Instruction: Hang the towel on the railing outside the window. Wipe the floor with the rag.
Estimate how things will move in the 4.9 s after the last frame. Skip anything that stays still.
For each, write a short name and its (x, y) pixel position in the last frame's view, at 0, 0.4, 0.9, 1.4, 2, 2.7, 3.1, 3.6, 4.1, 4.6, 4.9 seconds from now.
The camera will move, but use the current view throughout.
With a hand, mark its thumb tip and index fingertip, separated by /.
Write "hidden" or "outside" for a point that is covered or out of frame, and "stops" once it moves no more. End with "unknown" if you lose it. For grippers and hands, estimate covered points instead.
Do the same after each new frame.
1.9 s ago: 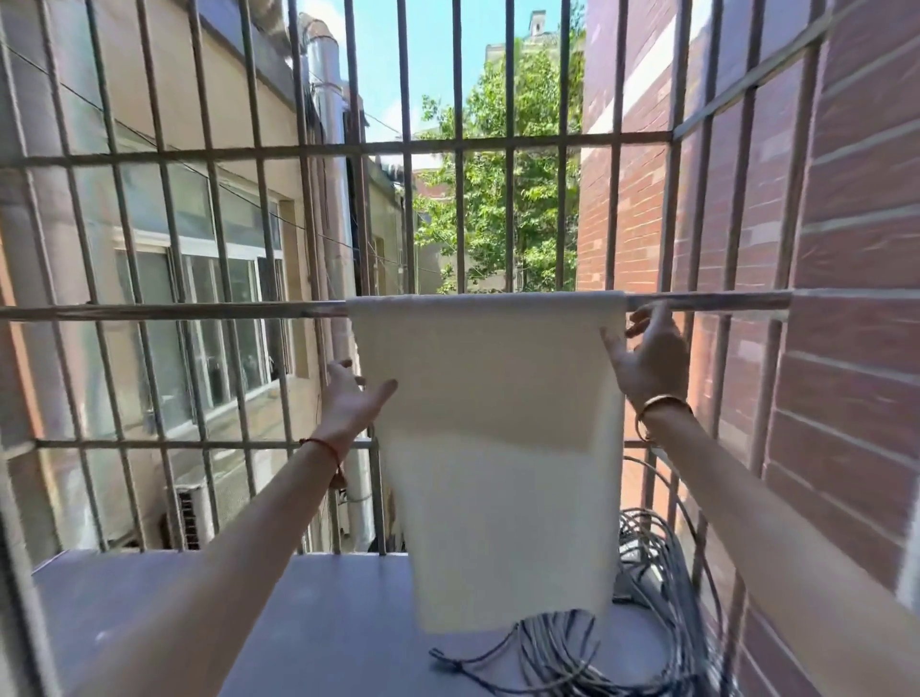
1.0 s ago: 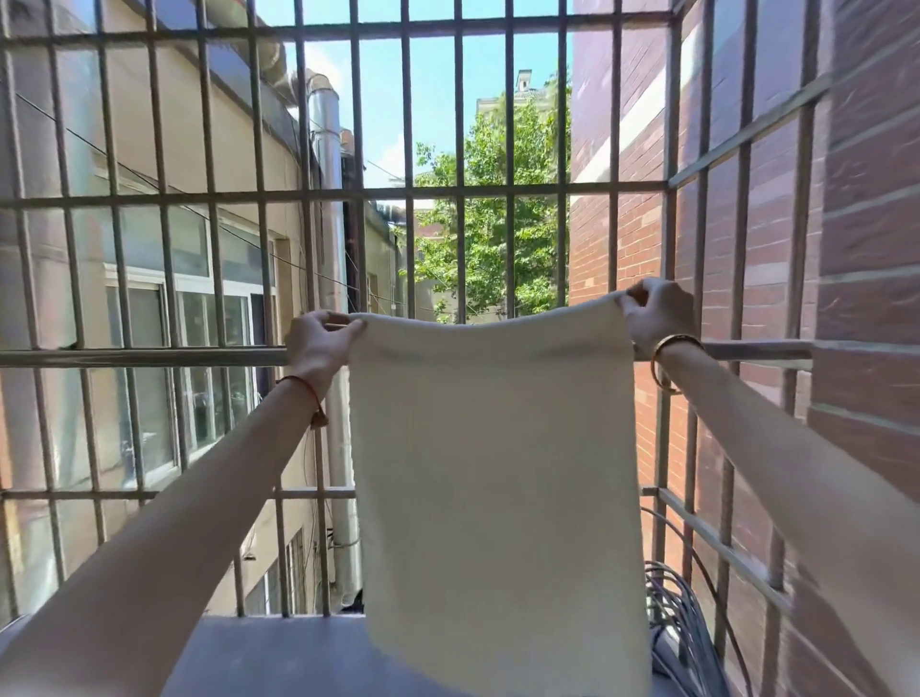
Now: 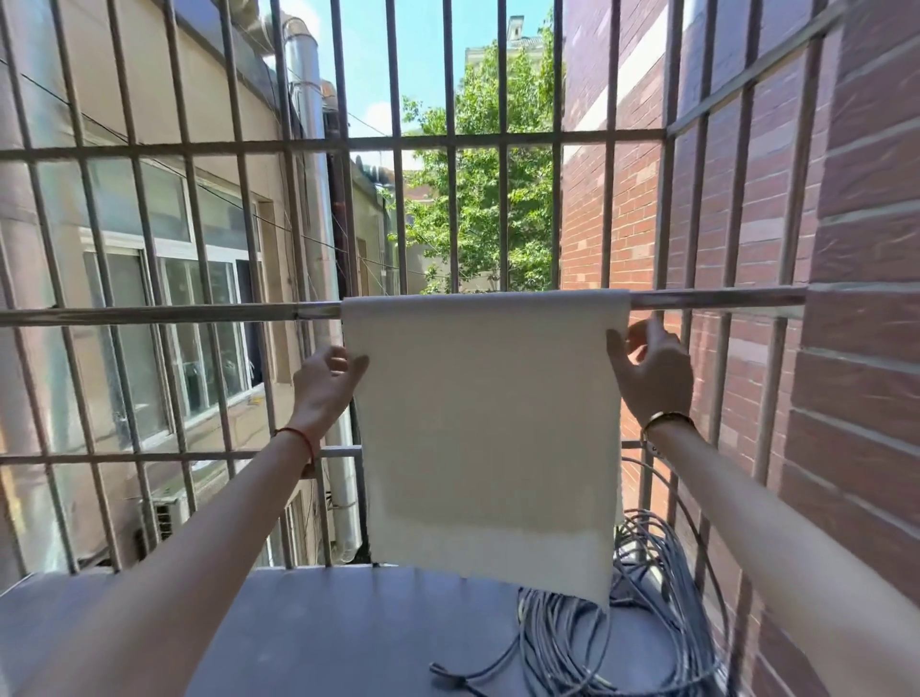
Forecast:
cream towel: (489, 434) (486, 425) (488, 416) (486, 415) (485, 413) (490, 406) (490, 406) (490, 406) (490, 406) hidden hidden
left hand: (374, 354)/(354, 362) (360, 324)/(350, 327) (393, 379)/(376, 384) (405, 484)/(395, 482) (391, 521)/(377, 526) (374, 532)/(364, 512) (364, 612)/(361, 573) outside unknown
right hand: (613, 330)/(630, 344) (619, 292)/(629, 302) (596, 367)/(618, 374) (579, 488)/(584, 492) (591, 509)/(595, 515) (579, 512)/(593, 498) (539, 589)/(542, 549) outside unknown

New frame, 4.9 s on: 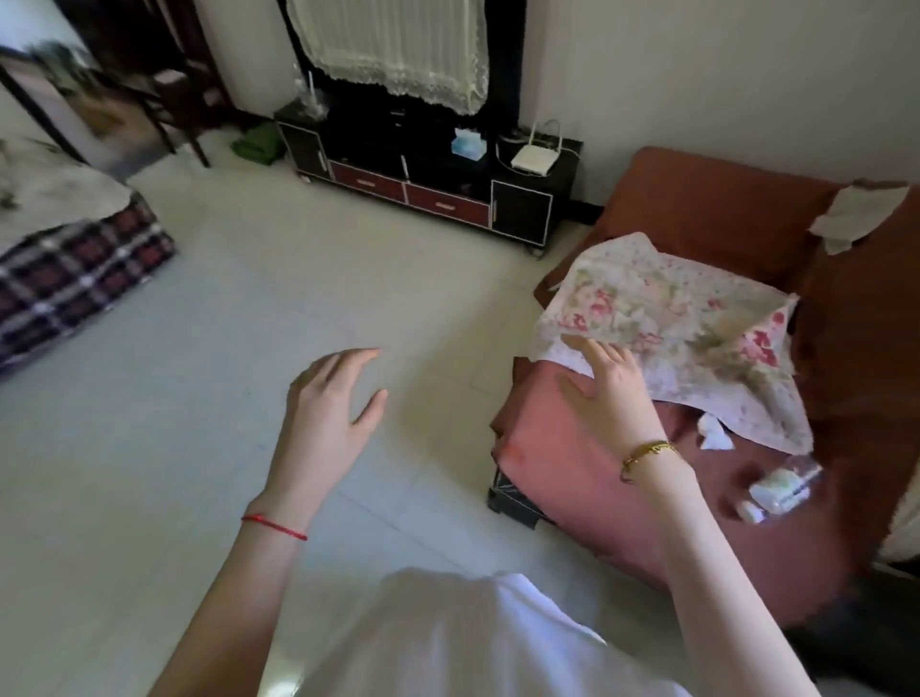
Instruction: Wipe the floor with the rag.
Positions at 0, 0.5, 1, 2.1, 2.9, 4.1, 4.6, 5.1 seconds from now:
left hand: (379, 392)/(376, 355) (251, 302)/(242, 277) (212, 172)/(196, 153) (152, 42)/(144, 30) (86, 3)/outside outside outside outside
right hand: (561, 375)/(566, 338) (390, 285)/(392, 261) (324, 146)/(322, 132) (225, 38)/(226, 33) outside outside outside outside

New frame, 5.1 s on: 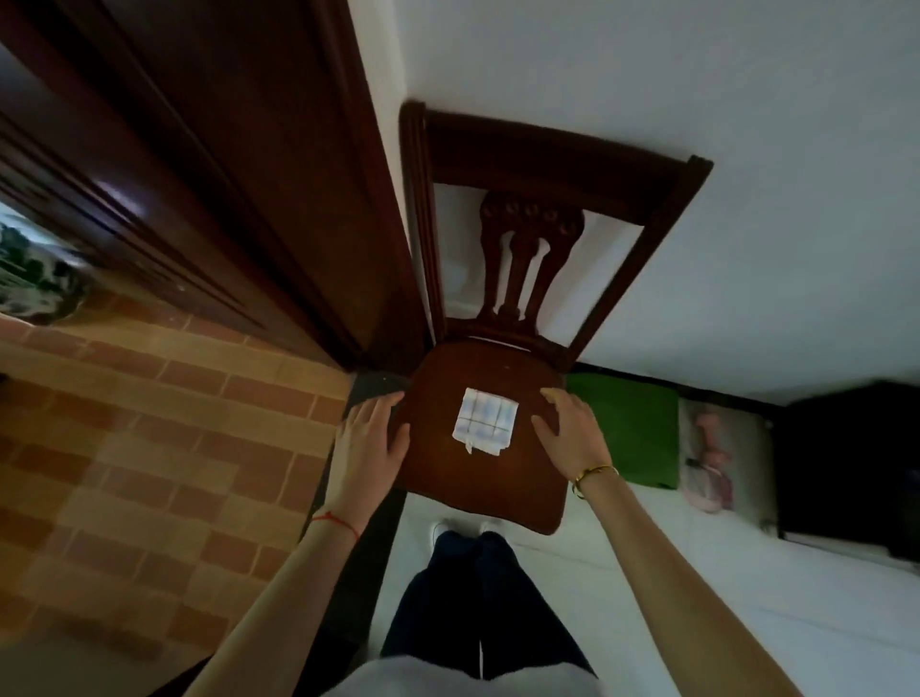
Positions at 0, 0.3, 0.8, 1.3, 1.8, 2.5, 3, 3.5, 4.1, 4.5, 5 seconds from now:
folded plaid rag: (486, 420) (486, 420) (482, 421) (499, 405) (569, 439) outside outside outside outside hidden hidden
left hand: (405, 425)/(398, 394) (447, 408)/(441, 388) (466, 420)/(455, 404) (477, 404)/(474, 398) (534, 432)/(539, 412) outside outside outside unknown
right hand: (534, 415)/(541, 390) (520, 405)/(526, 386) (501, 411)/(507, 401) (518, 393)/(525, 387) (608, 425)/(593, 430) outside outside outside unknown

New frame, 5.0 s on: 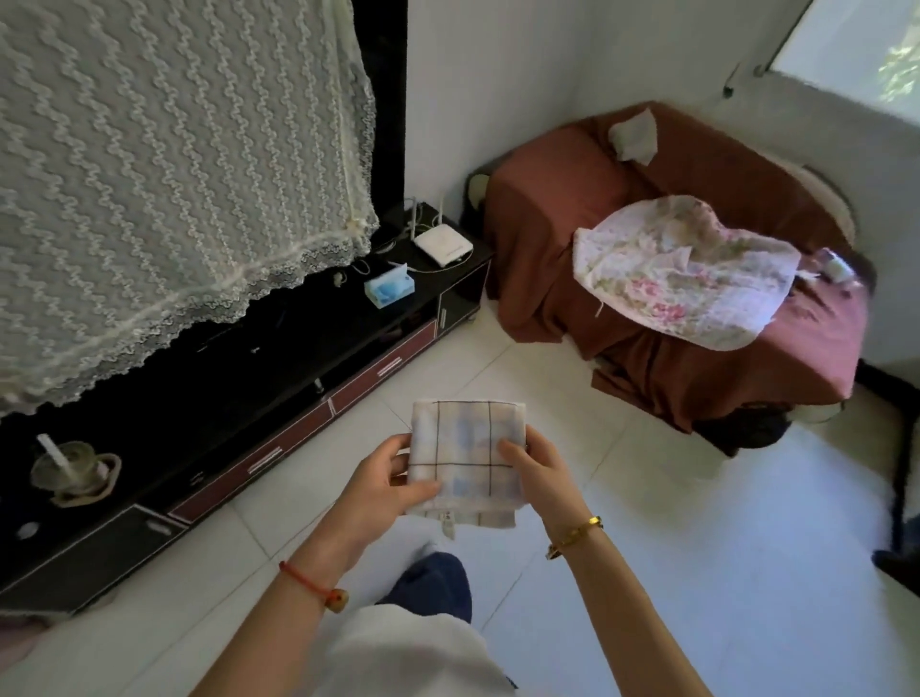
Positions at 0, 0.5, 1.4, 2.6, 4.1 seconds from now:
folded plaid rag: (467, 458) (428, 372) (387, 484) (400, 488) (355, 514)
left hand: (441, 483)/(433, 440) (418, 398)/(395, 370) (385, 505)/(357, 498) (389, 554)/(367, 547) (360, 608)/(334, 618)
right hand: (503, 442)/(492, 435) (452, 357)/(444, 358) (398, 469)/(393, 471) (402, 503)/(391, 490) (352, 533)/(339, 520)

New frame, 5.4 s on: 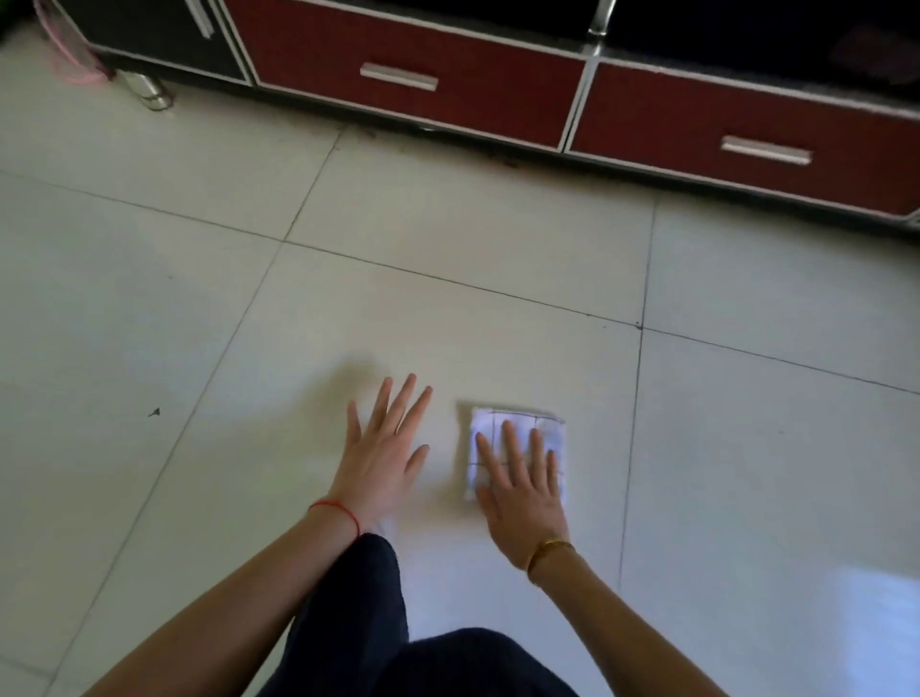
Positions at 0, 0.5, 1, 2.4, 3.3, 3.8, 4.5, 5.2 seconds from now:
folded plaid rag: (517, 456) (643, 363) (658, 431) (725, 563) (767, 462) (667, 357) (716, 507) (854, 482)
left hand: (425, 445)/(424, 387) (506, 437)/(494, 385) (506, 443)/(494, 386) (585, 480)/(597, 426) (586, 474)/(595, 416) (563, 501)/(578, 427) (585, 478)/(595, 421) (639, 503)/(627, 443)
right hand: (486, 482)/(491, 435) (606, 367)/(622, 334) (624, 440)/(634, 402) (684, 564)/(704, 520) (725, 461)/(749, 428) (634, 363)/(644, 327) (676, 514)/(691, 469) (806, 470)/(839, 446)

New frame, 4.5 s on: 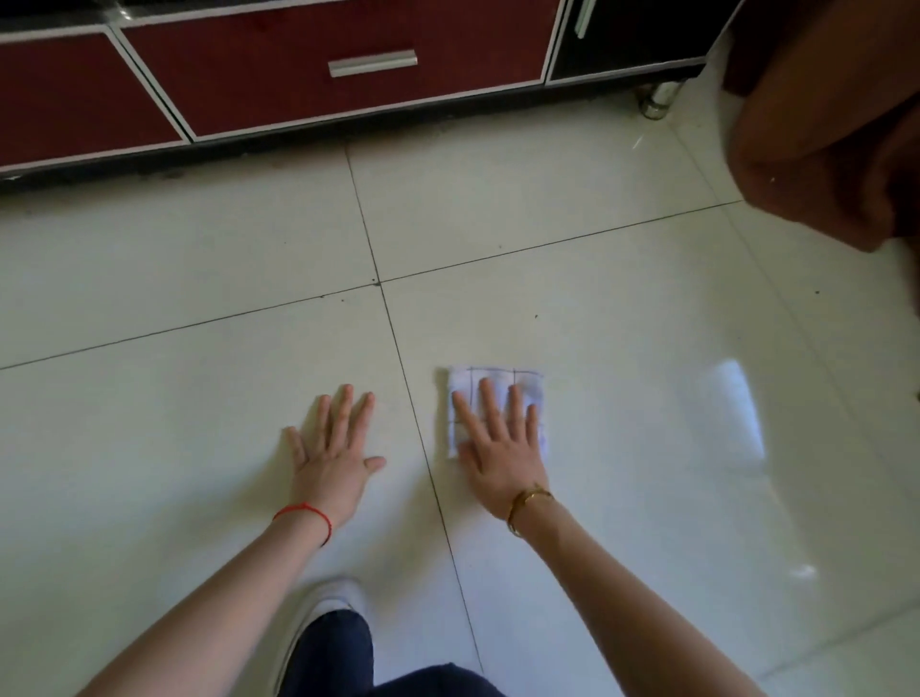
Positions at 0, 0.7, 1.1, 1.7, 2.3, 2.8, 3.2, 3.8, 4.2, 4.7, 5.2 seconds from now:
folded plaid rag: (496, 412) (603, 323) (448, 274) (470, 359) (412, 378) (322, 295) (243, 403) (267, 313) (193, 459) (270, 325) (174, 383)
left hand: (381, 452)/(365, 393) (427, 451)/(405, 397) (421, 460)/(405, 414) (347, 458)/(333, 411) (193, 522)/(171, 472) (201, 519)/(176, 467) (204, 522)/(173, 473) (174, 541)/(141, 493) (122, 576)/(97, 529) (124, 546)/(74, 506) (108, 533)/(55, 504)
right hand: (466, 440)/(462, 391) (566, 333)/(582, 298) (421, 295)/(418, 256) (438, 382)/(440, 337) (381, 405)/(377, 360) (295, 320)/(288, 281) (227, 439)/(198, 399) (237, 341)/(231, 301) (181, 501)/(145, 463) (247, 356)/(233, 314) (168, 417)/(129, 381)

